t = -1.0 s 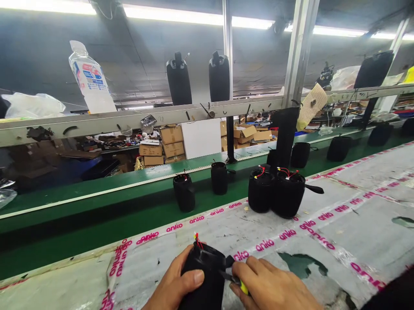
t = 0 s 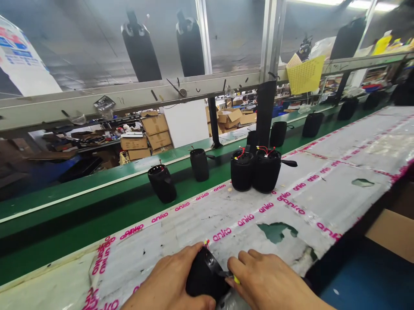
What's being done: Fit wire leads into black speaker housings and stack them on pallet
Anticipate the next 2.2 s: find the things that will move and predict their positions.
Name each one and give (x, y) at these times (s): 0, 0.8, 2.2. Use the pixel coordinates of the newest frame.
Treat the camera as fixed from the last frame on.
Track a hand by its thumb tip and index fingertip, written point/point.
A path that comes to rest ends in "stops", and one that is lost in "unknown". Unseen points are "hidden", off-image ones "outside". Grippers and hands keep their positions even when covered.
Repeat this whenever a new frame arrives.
right hand: (239, 275)/(237, 277) (250, 281)/(238, 279) (238, 279)/(237, 278)

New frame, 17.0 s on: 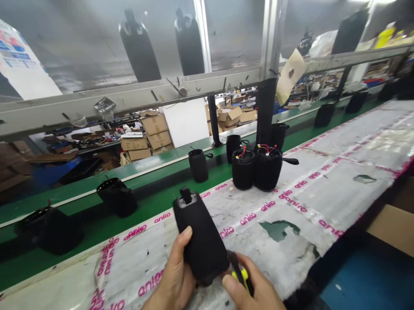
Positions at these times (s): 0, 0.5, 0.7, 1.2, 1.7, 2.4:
black speaker housing: (201, 239) (208, 238) (220, 235) (215, 256) (210, 255) (211, 255)
yellow and black utility knife: (259, 268) (268, 252) (268, 239) (246, 239) (242, 256) (241, 258)

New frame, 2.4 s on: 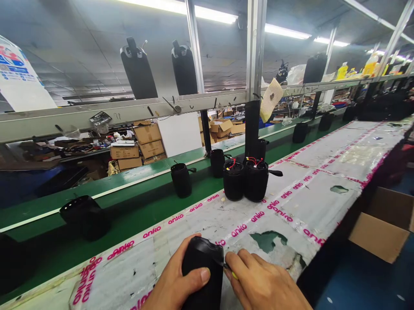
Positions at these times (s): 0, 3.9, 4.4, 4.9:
black speaker housing: (202, 272) (209, 280) stops
yellow and black utility knife: (232, 273) (225, 290) stops
left hand: (207, 268)/(202, 236) (220, 284)/(211, 260) (220, 278)/(210, 259) (221, 279)/(211, 260)
right hand: (234, 270)/(228, 267) (242, 301)/(231, 294) (239, 296)/(228, 291) (238, 298)/(227, 294)

